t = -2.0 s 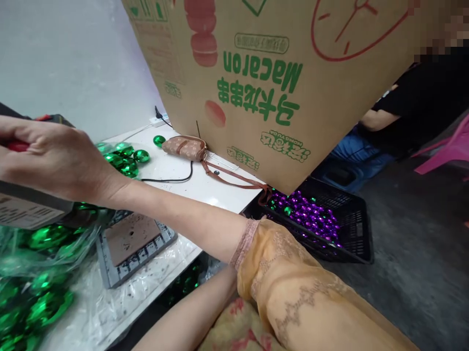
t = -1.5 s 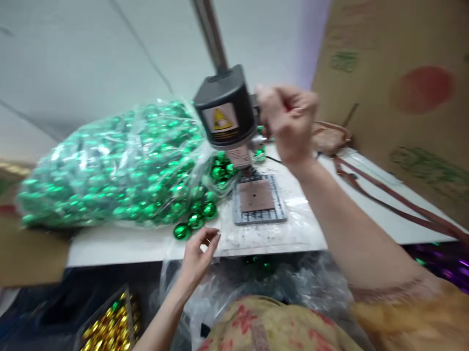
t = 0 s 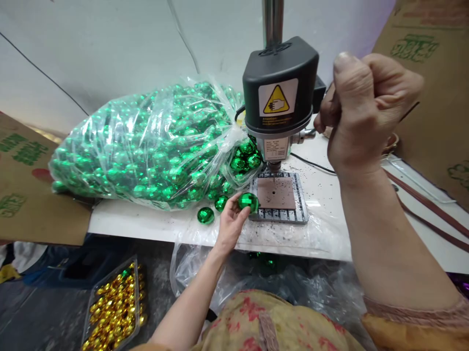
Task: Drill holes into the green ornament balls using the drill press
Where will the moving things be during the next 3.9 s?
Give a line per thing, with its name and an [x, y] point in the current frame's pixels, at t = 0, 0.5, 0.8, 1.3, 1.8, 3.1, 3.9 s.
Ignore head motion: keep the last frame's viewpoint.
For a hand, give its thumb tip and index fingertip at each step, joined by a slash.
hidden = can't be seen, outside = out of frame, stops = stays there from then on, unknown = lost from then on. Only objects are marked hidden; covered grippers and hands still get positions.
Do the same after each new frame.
drill press feed lever: [324, 112] [328, 112] [327, 112] [325, 127] [320, 144] [318, 145] [323, 125]
green ornament ball: [248, 203] [265, 185] [269, 187] [273, 187] [274, 186] [274, 186] hidden
left hand: [248, 206]/[241, 193] [271, 189]/[261, 178] [276, 191]/[267, 179] [280, 193]/[272, 178] [281, 193]/[273, 178] [281, 192]/[273, 178] [240, 231]/[238, 221]
right hand: [342, 54]/[338, 112] [342, 45]/[345, 110] [336, 47]/[344, 109] [336, 84]/[337, 135] [332, 127]/[333, 164] [323, 129]/[335, 164] [341, 77]/[347, 123]

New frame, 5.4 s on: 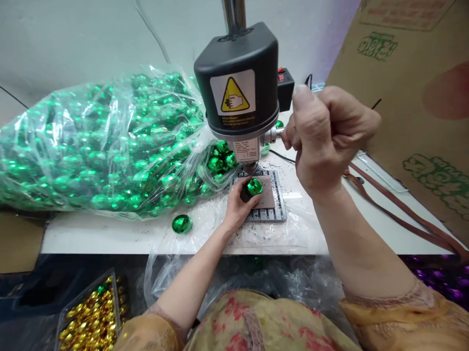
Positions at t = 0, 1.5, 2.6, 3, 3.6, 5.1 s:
drill press feed lever: [293, 129] [286, 153] [286, 124] [288, 125] [294, 117] [290, 139]
green ornament ball: [182, 224] [182, 224] [182, 224] [195, 218] [240, 188] [253, 187]
left hand: [259, 194]/[251, 178] [261, 193]/[252, 178] [216, 256]/[215, 245] [203, 220]/[197, 206] [241, 187]/[233, 179] [260, 195]/[251, 179]
right hand: [298, 88]/[306, 144] [286, 164]/[306, 187] [304, 66]/[313, 119] [301, 67]/[305, 123] [301, 51]/[311, 122] [296, 114]/[312, 160]

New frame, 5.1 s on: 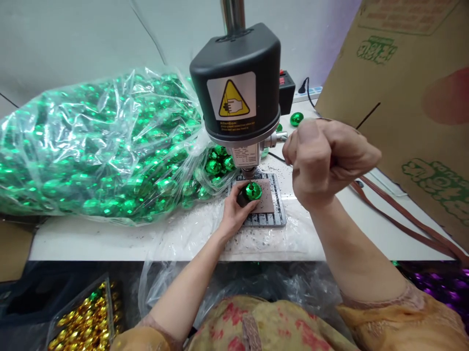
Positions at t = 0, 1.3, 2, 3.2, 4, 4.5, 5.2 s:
drill press feed lever: [293, 146] [287, 153] [291, 132] [291, 132] [293, 132] [292, 145] [289, 152]
green ornament ball: [252, 192] [252, 192] [247, 281] hidden hidden hidden hidden
green ornament ball: hidden hidden hidden [231, 190] [249, 191] [252, 192] [253, 192]
left hand: [260, 199]/[250, 183] [260, 199]/[250, 183] [256, 300]/[257, 289] [232, 189]/[224, 181] [256, 197]/[246, 181] [260, 199]/[251, 184] [260, 200]/[251, 183]
right hand: [301, 122]/[316, 168] [289, 156]/[308, 188] [300, 76]/[318, 138] [305, 80]/[316, 142] [303, 81]/[321, 140] [299, 116]/[317, 163] [297, 147]/[313, 180]

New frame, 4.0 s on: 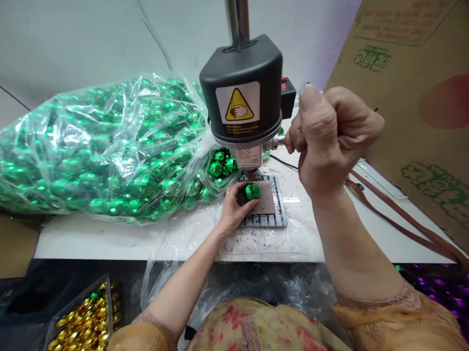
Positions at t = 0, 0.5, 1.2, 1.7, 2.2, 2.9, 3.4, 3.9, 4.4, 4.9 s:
drill press feed lever: [293, 135] [292, 147] [289, 153] [289, 154] [290, 149] [292, 140] [290, 141] [292, 141] stops
green ornament ball: [251, 192] [254, 193] [255, 193] [254, 193] [254, 192] [252, 277] hidden hidden hidden hidden
green ornament ball: hidden hidden hidden hidden hidden hidden [227, 162] [230, 182] [243, 190] [250, 192]
left hand: [257, 199]/[247, 183] [262, 201]/[253, 185] [261, 201]/[253, 184] [262, 201]/[252, 184] [262, 200]/[253, 184] [253, 292]/[259, 283] [232, 171]/[235, 160] [228, 180]/[229, 170] [247, 194]/[241, 183] [257, 197]/[247, 183]
right hand: [302, 90]/[320, 142] [299, 120]/[316, 164] [297, 148]/[312, 181] [290, 162]/[311, 189] unknown

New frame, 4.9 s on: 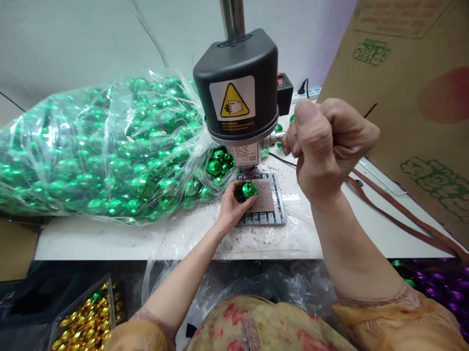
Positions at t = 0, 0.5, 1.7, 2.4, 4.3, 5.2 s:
drill press feed lever: [290, 137] [289, 136] [286, 149] hidden [293, 124] [298, 122]
green ornament ball: hidden hidden hidden hidden [313, 218] [245, 185]
left hand: [256, 195]/[246, 181] [257, 195]/[245, 182] [261, 197]/[251, 182] [261, 197]/[250, 182] [322, 239]/[328, 227] [249, 186]/[241, 172]
right hand: [298, 104]/[311, 151] [296, 107]/[311, 151] [291, 145]/[308, 178] unknown

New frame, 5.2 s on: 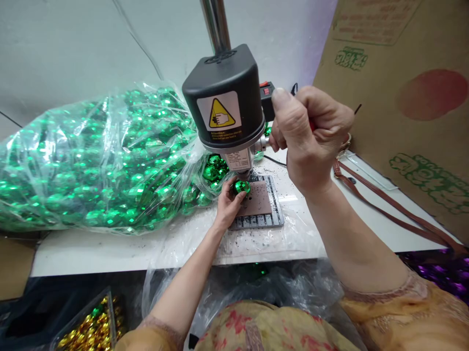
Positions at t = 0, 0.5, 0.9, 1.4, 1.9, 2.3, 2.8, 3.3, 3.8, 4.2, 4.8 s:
drill press feed lever: [280, 131] [280, 132] [278, 132] [275, 133] [275, 152] [275, 154] [274, 156] [273, 153] [272, 140] [270, 139] [275, 138]
green ornament ball: [242, 189] [247, 191] [248, 193] [249, 193] [250, 194] [250, 194] [250, 194] [250, 194] [257, 280] hidden hidden
left hand: [246, 190]/[237, 176] [253, 199]/[244, 183] [254, 200]/[245, 185] [257, 200]/[246, 186] [256, 200]/[247, 187] [257, 201]/[247, 186] [256, 201]/[248, 187] [257, 200]/[248, 186] [264, 298]/[268, 287] [220, 184]/[222, 175] [222, 179]/[218, 168]
right hand: [271, 88]/[296, 142] [274, 89]/[297, 139] [273, 85]/[296, 140] [270, 94]/[295, 145] [280, 141]/[296, 177] [279, 150]/[299, 181] [277, 162]/[301, 188] [275, 137]/[294, 173] [274, 99]/[294, 143] [270, 101]/[293, 144] [277, 99]/[296, 146]

